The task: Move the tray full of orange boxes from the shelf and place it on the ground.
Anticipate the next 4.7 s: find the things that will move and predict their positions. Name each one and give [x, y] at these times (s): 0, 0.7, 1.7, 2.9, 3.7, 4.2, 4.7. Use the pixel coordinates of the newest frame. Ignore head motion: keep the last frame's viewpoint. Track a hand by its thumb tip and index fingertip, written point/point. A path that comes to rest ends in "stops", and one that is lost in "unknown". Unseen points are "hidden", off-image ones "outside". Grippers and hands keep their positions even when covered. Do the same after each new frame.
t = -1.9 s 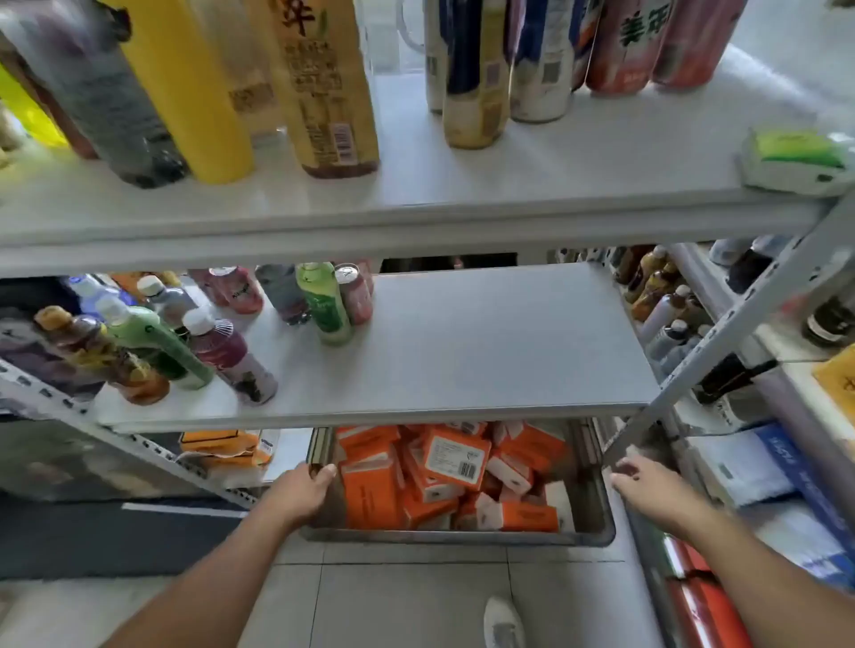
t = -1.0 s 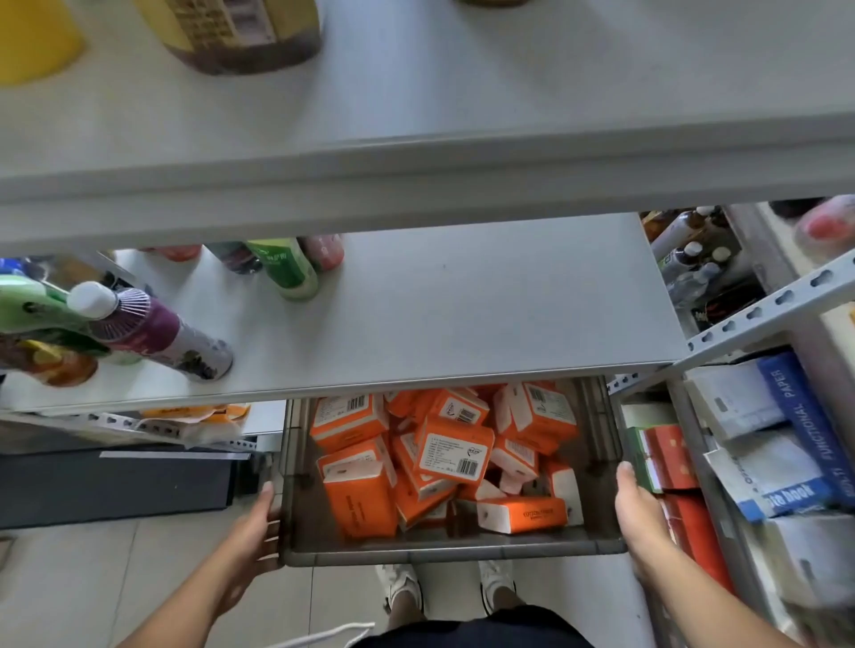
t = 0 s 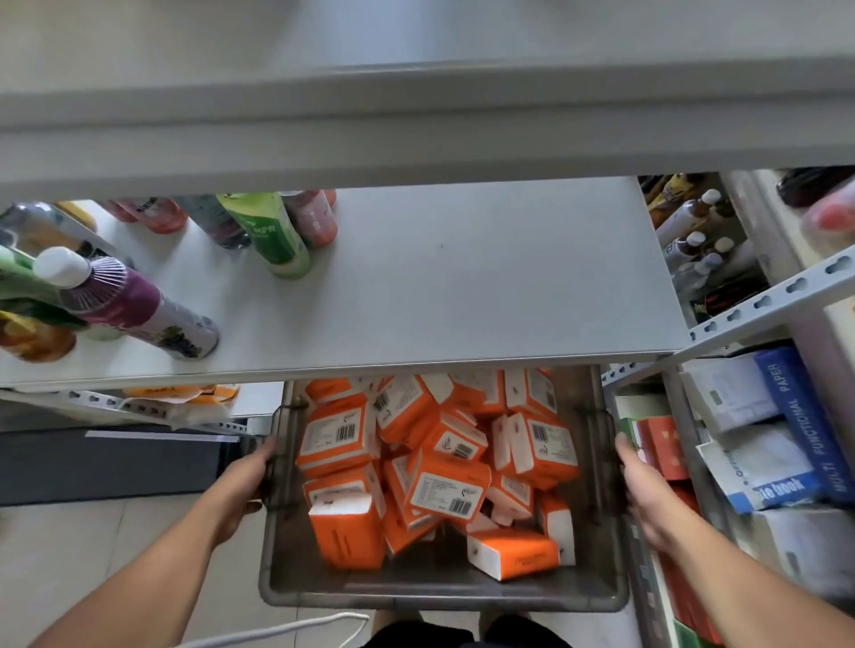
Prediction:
gray translucent plastic tray: [444, 468] [396, 545] outside outside outside outside outside
orange cotton tissue pack: [334, 389] [251, 492] outside outside hidden outside outside
orange cotton tissue pack: [337, 436] [262, 566] outside outside outside outside outside
orange cotton tissue pack: [403, 406] [331, 483] outside outside outside outside outside
left hand: [274, 430]/[299, 463] [191, 587]/[229, 597] outside outside outside outside outside
right hand: [619, 431]/[587, 457] [548, 420]/[520, 448] outside outside outside outside outside

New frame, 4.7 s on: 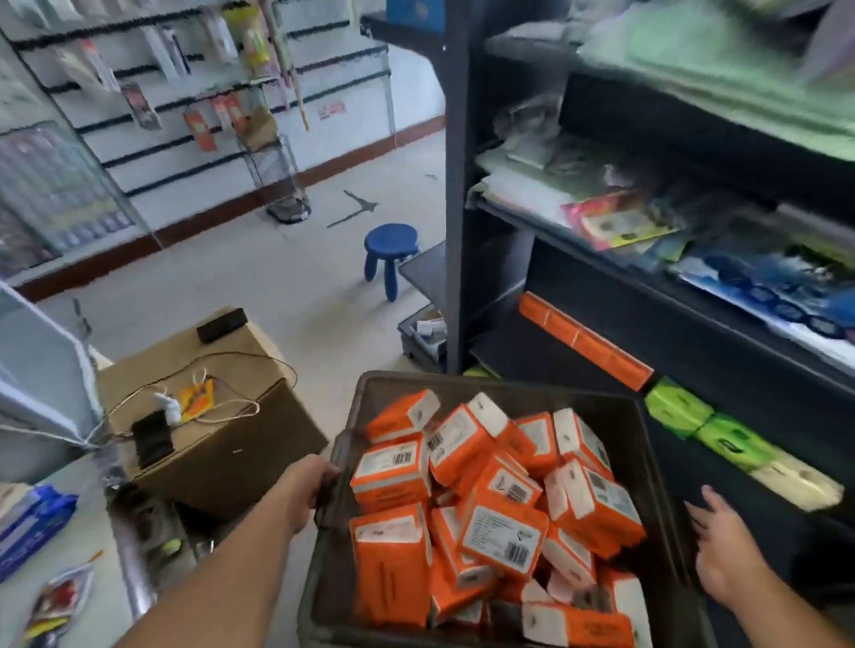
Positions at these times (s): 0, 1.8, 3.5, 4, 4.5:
gray translucent plastic tray: [502, 514] [480, 469] [478, 503] [482, 488] [483, 492]
orange cotton tissue pack: [403, 415] [483, 343] [472, 410] [465, 414] [465, 409]
orange cotton tissue pack: [391, 470] [450, 370] [444, 434] [448, 429] [448, 427]
orange cotton tissue pack: [458, 442] [493, 387] [486, 443] stops
left hand: [336, 478]/[342, 478] [424, 337]/[424, 335] [450, 405]/[424, 417] [445, 408]/[427, 415] [446, 404]/[429, 405]
right hand: [698, 487]/[663, 490] [584, 575]/[558, 559] unknown

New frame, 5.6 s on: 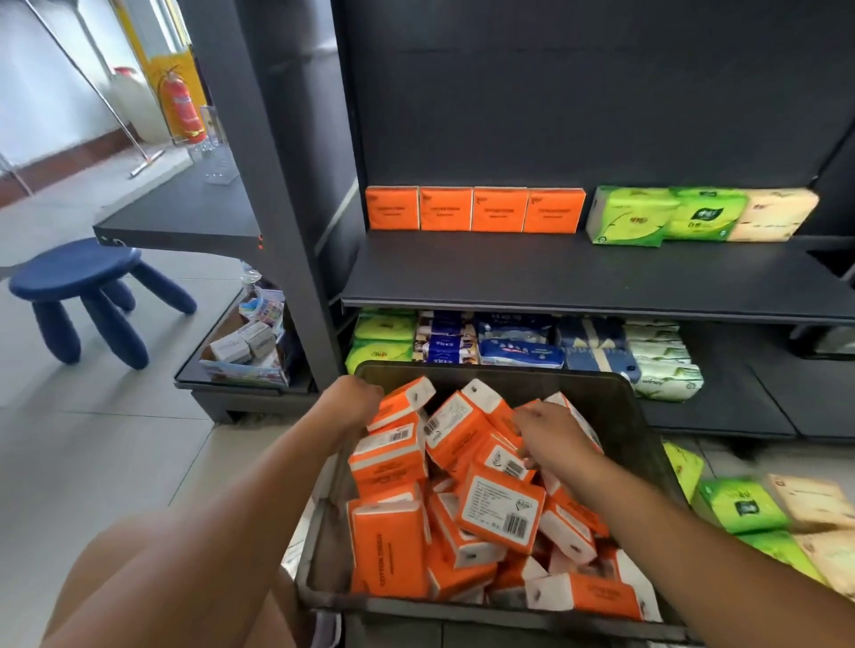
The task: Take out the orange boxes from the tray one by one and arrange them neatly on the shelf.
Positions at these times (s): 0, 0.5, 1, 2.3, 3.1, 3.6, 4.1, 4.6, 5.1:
orange cotton tissue pack: [399, 404] [389, 397] [400, 385] [388, 250] [390, 220] stops
left hand: [375, 392]/[378, 401] [358, 377]/[364, 390] [366, 394]/[374, 404] [358, 265]/[365, 259] [406, 249]/[393, 233] [401, 244]/[393, 233] [385, 234]/[359, 212] [384, 247]/[373, 232] [406, 321]/[405, 311]
right hand: [515, 411]/[507, 432] [415, 377]/[408, 395] [418, 374]/[422, 370] [412, 248]/[417, 220] [415, 219]/[413, 193] [410, 211]/[411, 186] [415, 207]/[411, 189] [433, 238]/[432, 226] [485, 317]/[481, 303]

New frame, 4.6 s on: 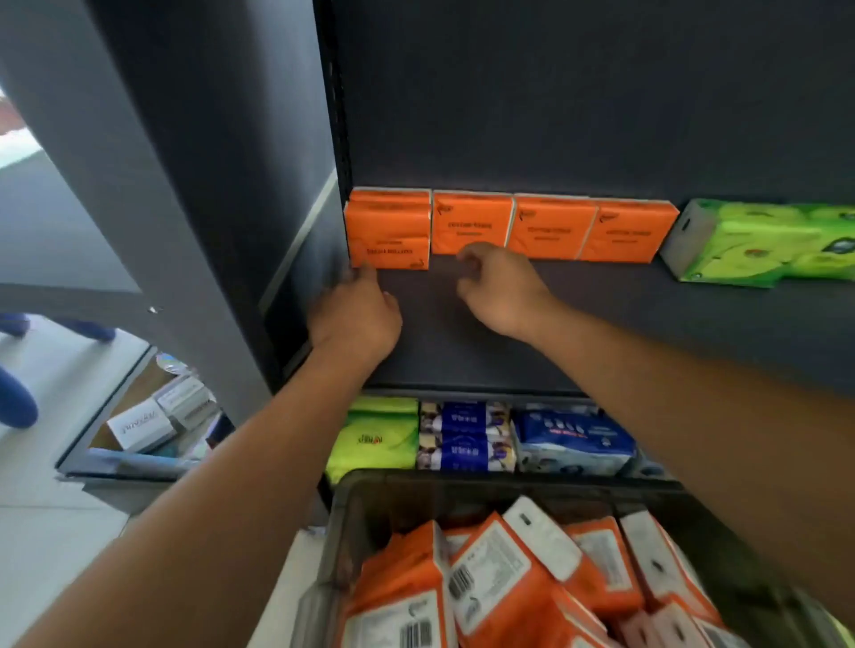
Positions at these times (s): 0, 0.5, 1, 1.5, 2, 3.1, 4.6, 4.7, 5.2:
orange cotton tissue pack: [397, 624] [397, 624] [393, 631] [411, 605] [465, 524] [446, 364] [387, 257] stops
left hand: [383, 291]/[364, 264] [436, 454]/[428, 421] [398, 584]/[393, 596] outside/[389, 633] outside/[406, 599] [377, 419]/[382, 372] [396, 307]/[380, 270] [394, 304]/[380, 273] [394, 308]/[380, 280]
right hand: [463, 279]/[458, 257] [574, 441]/[559, 405] outside/[446, 628] outside/[411, 636] [514, 590]/[519, 535] [485, 378]/[479, 341] [415, 264]/[419, 231] [416, 258]/[422, 229] [420, 263]/[438, 232]

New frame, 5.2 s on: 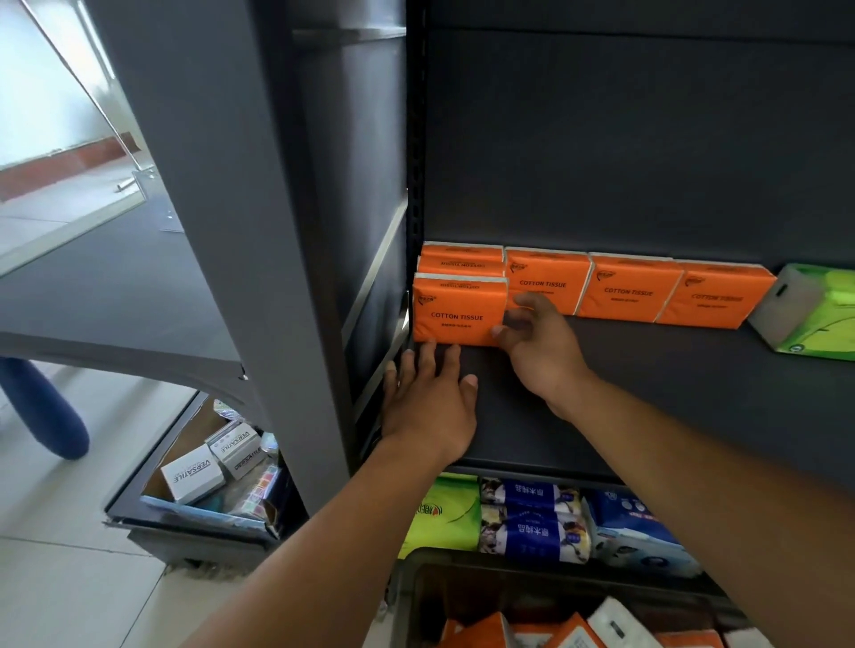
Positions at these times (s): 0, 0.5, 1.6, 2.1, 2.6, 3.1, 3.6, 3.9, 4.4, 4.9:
orange cotton tissue pack: [477, 632] [477, 632] outside outside [472, 640] [541, 605] [601, 529] [555, 470] [475, 397] [460, 339]
left hand: [468, 371]/[451, 338] [475, 428]/[452, 402] outside outside outside outside outside/[613, 540] [508, 552]/[535, 453] [436, 448]/[438, 387] [483, 397]/[455, 352]
right hand: [496, 324]/[514, 292] [605, 416]/[588, 373] outside [488, 617]/[499, 624] outside/[497, 634] outside/[606, 578] [715, 563]/[694, 459] [647, 495]/[629, 420] [522, 395]/[518, 358] [495, 341]/[498, 305]

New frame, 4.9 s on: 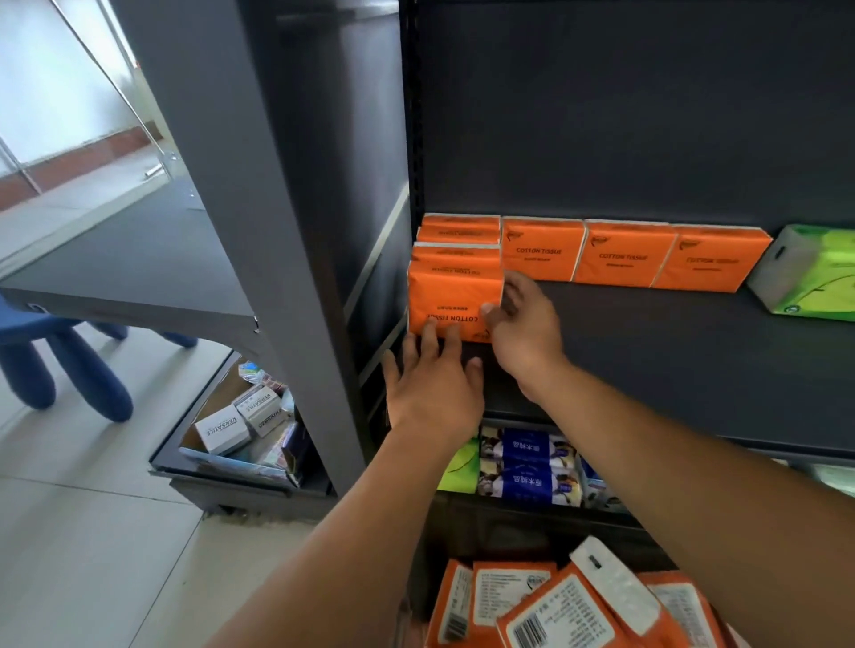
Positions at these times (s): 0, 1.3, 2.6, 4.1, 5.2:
orange cotton tissue pack: [454, 302] [449, 283] stops
orange cotton tissue pack: [561, 619] [561, 619] [547, 626] [507, 379] [454, 316]
left hand: [474, 353]/[450, 314] [526, 488]/[515, 490] [533, 592]/[528, 608] [446, 407]/[456, 372] [466, 389]/[445, 316]
right hand: [487, 302]/[490, 270] [701, 516]/[679, 481] outside/[556, 583] [558, 393]/[580, 327] [487, 326]/[494, 275]

